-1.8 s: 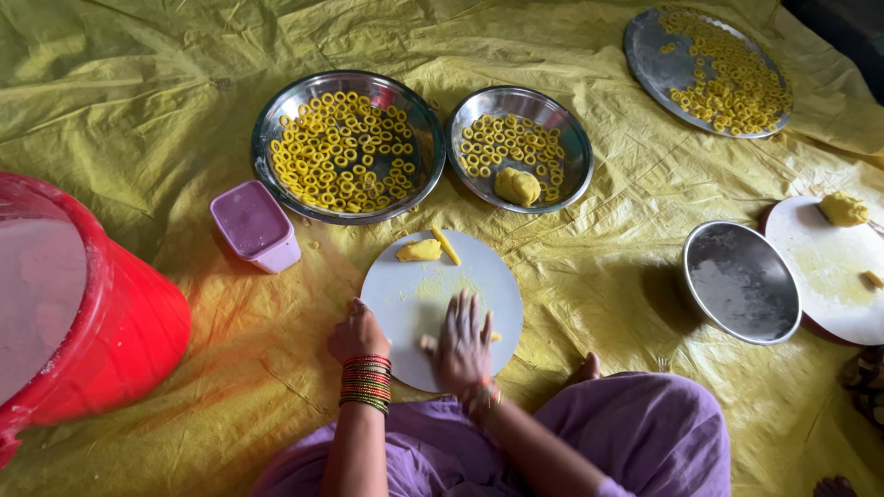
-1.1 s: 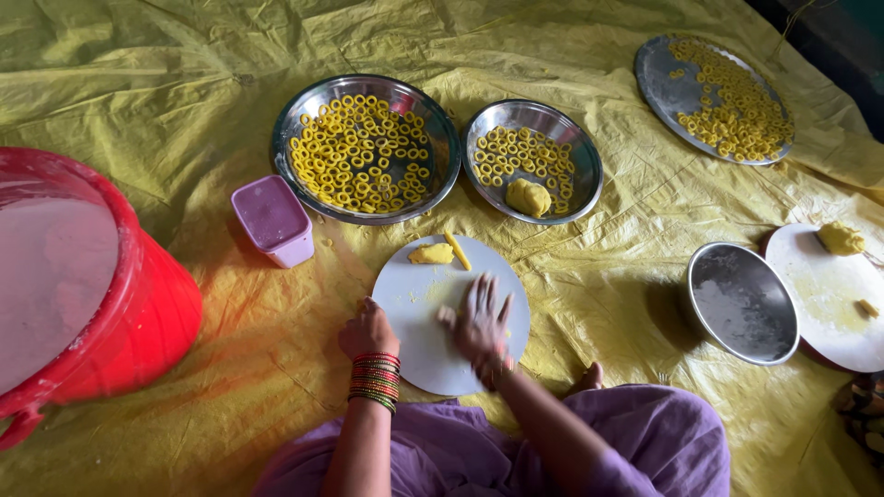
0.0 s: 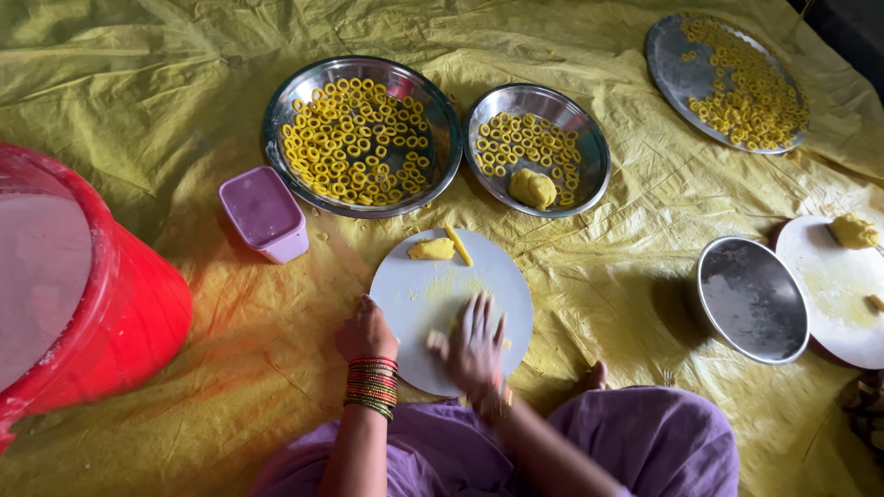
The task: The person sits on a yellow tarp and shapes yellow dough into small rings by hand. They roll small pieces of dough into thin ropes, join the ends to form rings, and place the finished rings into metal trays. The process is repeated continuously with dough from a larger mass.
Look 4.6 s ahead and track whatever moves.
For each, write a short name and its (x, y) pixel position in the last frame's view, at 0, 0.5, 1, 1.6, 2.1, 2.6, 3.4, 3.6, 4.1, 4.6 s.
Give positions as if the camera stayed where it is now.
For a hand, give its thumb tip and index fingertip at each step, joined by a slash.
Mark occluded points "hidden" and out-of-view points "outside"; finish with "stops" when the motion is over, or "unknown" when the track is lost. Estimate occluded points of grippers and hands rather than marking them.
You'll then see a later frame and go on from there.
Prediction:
yellow dough rope: (486, 338) (476, 277) (464, 326) (464, 355) (464, 312) (468, 289) (481, 330) (459, 360) stops
left hand: (377, 320)/(359, 294) (390, 332)/(359, 293) (382, 325)/(362, 294) (384, 323)/(363, 293) (390, 329)/(362, 295) (385, 326)/(362, 299) (374, 316)/(371, 306) stops
right hand: (430, 333)/(475, 293) (470, 249)/(514, 226) (446, 346)/(483, 303) (427, 383)/(460, 333) (449, 315)/(497, 286) (455, 283)/(502, 252) (407, 306)/(455, 271) (389, 367)/(425, 317) stops

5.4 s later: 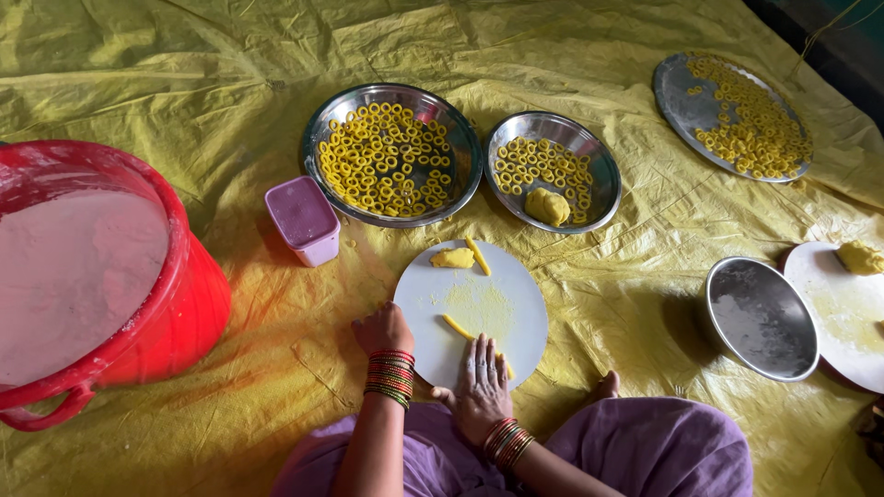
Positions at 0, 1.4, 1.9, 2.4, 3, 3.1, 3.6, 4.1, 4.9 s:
yellow dough rope: (478, 342) (479, 350) (489, 331) (501, 295) (473, 352) (476, 350) (471, 360) stops
left hand: (393, 315)/(391, 316) (394, 317)/(392, 315) (396, 318)/(395, 318) (396, 317)/(394, 317) (391, 311)/(387, 304) (390, 312)/(387, 304) (390, 309)/(384, 287) (391, 298)/(376, 267) (390, 303)/(384, 273)
right hand: (436, 378)/(481, 331) (460, 395)/(493, 353) (477, 358)/(520, 327) (499, 298)/(545, 279) (451, 374)/(488, 322) (425, 376)/(460, 321) (398, 361)/(431, 312) (402, 381)/(428, 321) (422, 377)/(454, 324)

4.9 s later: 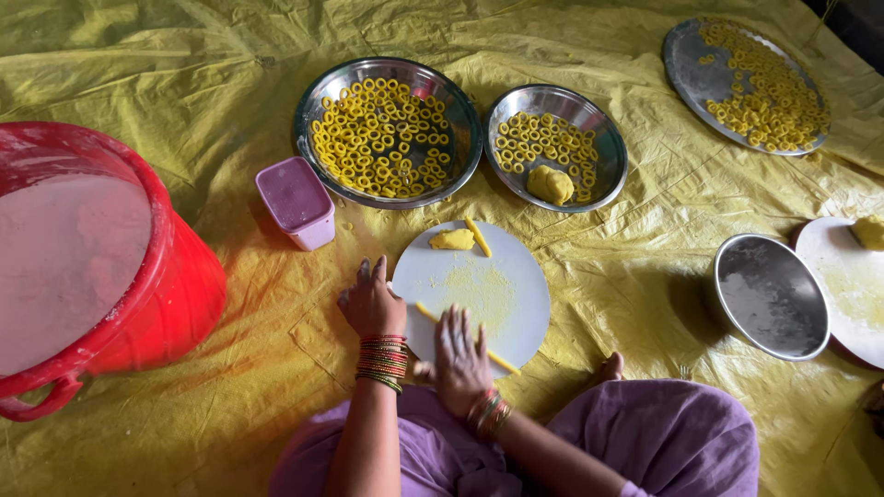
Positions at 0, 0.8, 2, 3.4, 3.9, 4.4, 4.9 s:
yellow dough rope: (467, 340) (473, 289) (477, 319) (487, 325) (489, 335) (491, 319) (507, 290)
left hand: (387, 286)/(380, 256) (389, 288)/(383, 261) (408, 291)/(411, 261) (435, 269)/(431, 245) (432, 278)/(418, 252) (404, 292)/(396, 278) (404, 317)/(387, 302)
right hand: (420, 361)/(452, 307) (454, 278)/(501, 248) (463, 364)/(488, 316) (490, 319)/(483, 313) (496, 340)/(507, 322) (496, 326)/(516, 296) (490, 301)/(538, 273)

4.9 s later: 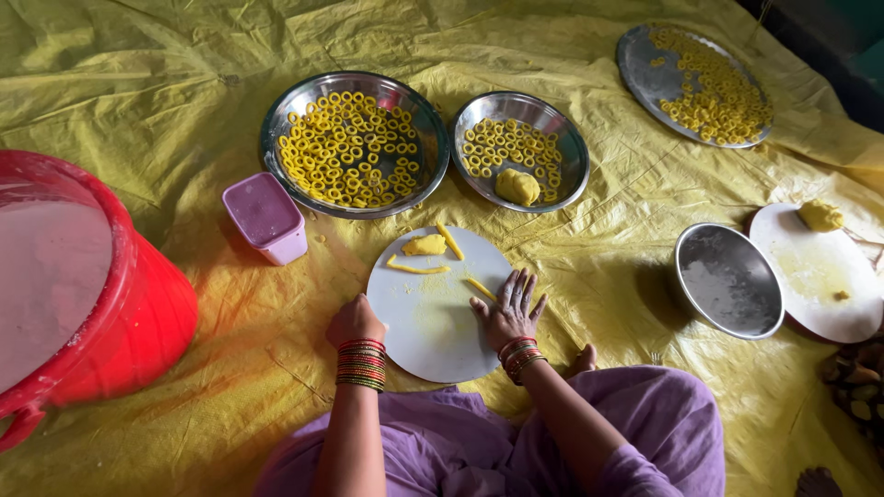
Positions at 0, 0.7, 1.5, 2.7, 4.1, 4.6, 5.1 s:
yellow dough rope: (485, 291) (477, 303) (462, 331) (461, 335) (458, 315) (456, 338) (467, 293)
right hand: (469, 303)/(514, 273) (454, 326)/(497, 293) (418, 364)/(461, 317) (398, 354)/(434, 303) (422, 344)/(459, 297) (420, 385)/(450, 333) (453, 299)/(491, 267)

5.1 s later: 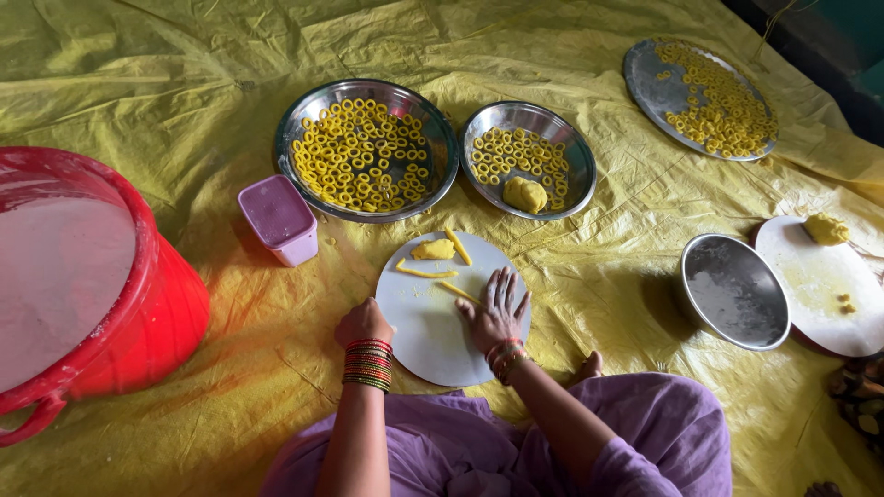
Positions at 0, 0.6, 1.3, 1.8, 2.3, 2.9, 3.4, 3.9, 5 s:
yellow dough rope: (470, 297) (468, 313) (473, 301) (458, 336) (456, 344) (451, 336) (456, 329) (447, 340) (436, 343)
left hand: (390, 328)/(375, 316) (388, 328)/(375, 317) (388, 327)/(376, 317) (391, 328)/(376, 317) (387, 325)/(378, 318) (370, 296)/(363, 280) (345, 279)/(337, 263) (353, 280)/(343, 264) (359, 285)/(354, 270)
right hand: (456, 303)/(493, 272) (456, 336)/(498, 302) (464, 311)/(505, 279) (437, 379)/(471, 330) (426, 389)/(460, 337) (413, 383)/(446, 328) (382, 344)/(418, 294) (376, 362)/(406, 307) (390, 391)/(420, 333)

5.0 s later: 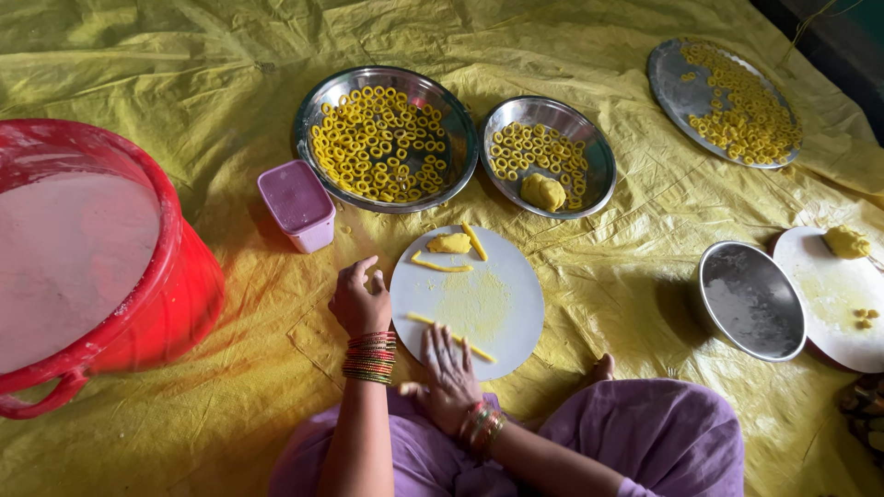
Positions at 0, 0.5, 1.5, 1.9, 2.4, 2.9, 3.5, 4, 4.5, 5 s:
yellow dough rope: (452, 335) (452, 341) (462, 309) (472, 314) (476, 322) (477, 325) (473, 321) (469, 310) stops
left hand: (378, 274)/(374, 259) (409, 326)/(409, 317) (449, 298)/(452, 285) (465, 303)/(468, 285) (467, 308)/(481, 291) (440, 302)/(445, 274) (461, 305)/(459, 295) stops
right hand: (405, 381)/(436, 325) (493, 331)/(499, 299) (467, 328)/(462, 315) (473, 318)/(465, 313) (475, 316)/(467, 322) (482, 309)/(471, 308) (463, 326)/(473, 310) (471, 320)/(477, 309) stops

